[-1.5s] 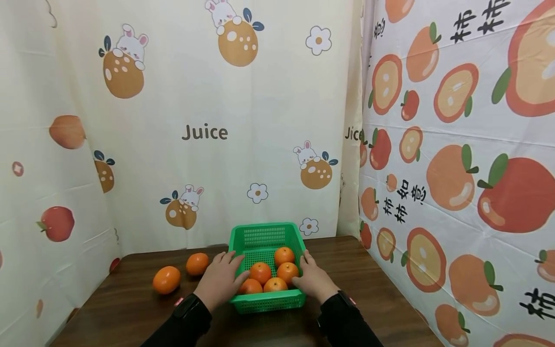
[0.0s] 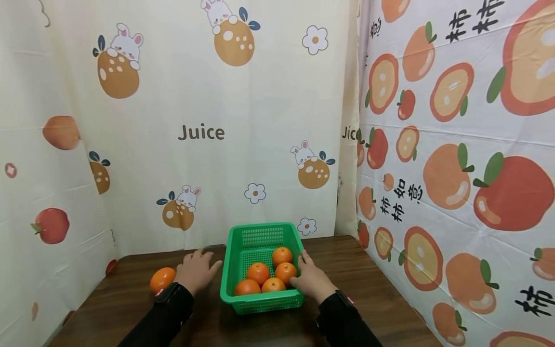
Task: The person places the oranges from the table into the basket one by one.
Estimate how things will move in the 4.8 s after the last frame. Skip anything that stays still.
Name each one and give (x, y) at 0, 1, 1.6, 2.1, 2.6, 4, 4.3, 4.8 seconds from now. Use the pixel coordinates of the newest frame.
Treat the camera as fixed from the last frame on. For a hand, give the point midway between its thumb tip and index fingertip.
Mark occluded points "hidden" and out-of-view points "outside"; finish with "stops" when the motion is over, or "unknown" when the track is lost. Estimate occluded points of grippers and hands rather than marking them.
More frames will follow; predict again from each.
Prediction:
left hand: (215, 261) (208, 267) (203, 267) (203, 265) (211, 278) (219, 282) stops

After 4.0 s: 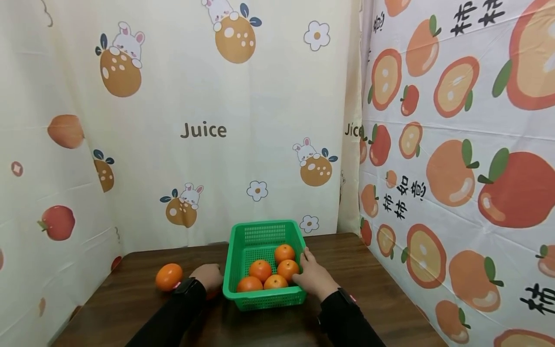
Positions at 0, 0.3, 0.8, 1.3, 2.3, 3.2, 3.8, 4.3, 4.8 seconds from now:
left hand: (221, 279) (221, 281) (222, 281) (221, 283) (219, 285) (219, 287) (217, 269) (220, 261) (225, 260)

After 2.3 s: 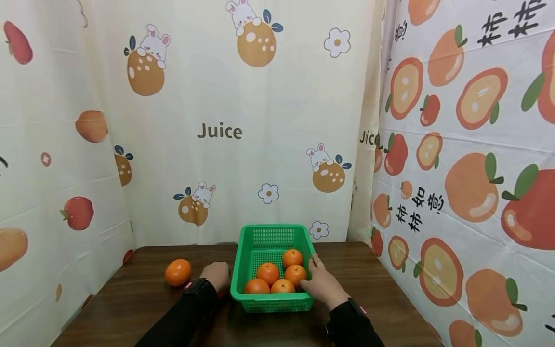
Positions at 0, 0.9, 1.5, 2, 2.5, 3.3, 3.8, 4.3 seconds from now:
left hand: (226, 284) (226, 287) (225, 268) (228, 260) (233, 260) (236, 262) stops

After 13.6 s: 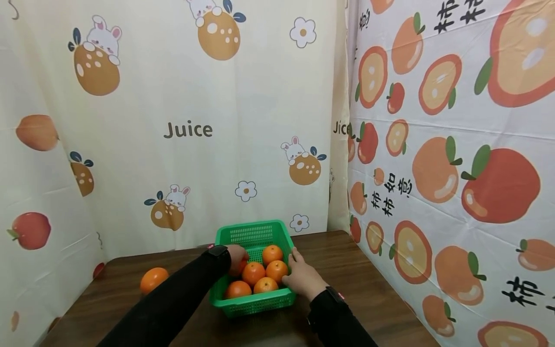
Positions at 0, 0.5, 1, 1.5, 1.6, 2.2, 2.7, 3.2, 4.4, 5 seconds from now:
left hand: (243, 269) (245, 267) (244, 266) (243, 264) (242, 263) (244, 263) (242, 265) (233, 268) (216, 269) (192, 267)

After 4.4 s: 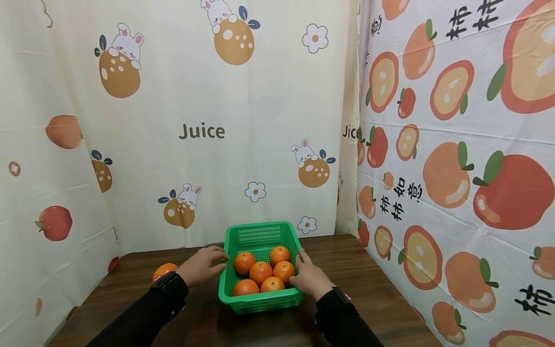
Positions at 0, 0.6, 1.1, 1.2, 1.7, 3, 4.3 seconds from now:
orange: (166, 276) (166, 276) (167, 276) (167, 276) (168, 276) (169, 281) (164, 290)
left hand: (225, 266) (203, 264) (183, 264) (180, 266) (174, 273) (179, 279) (171, 285)

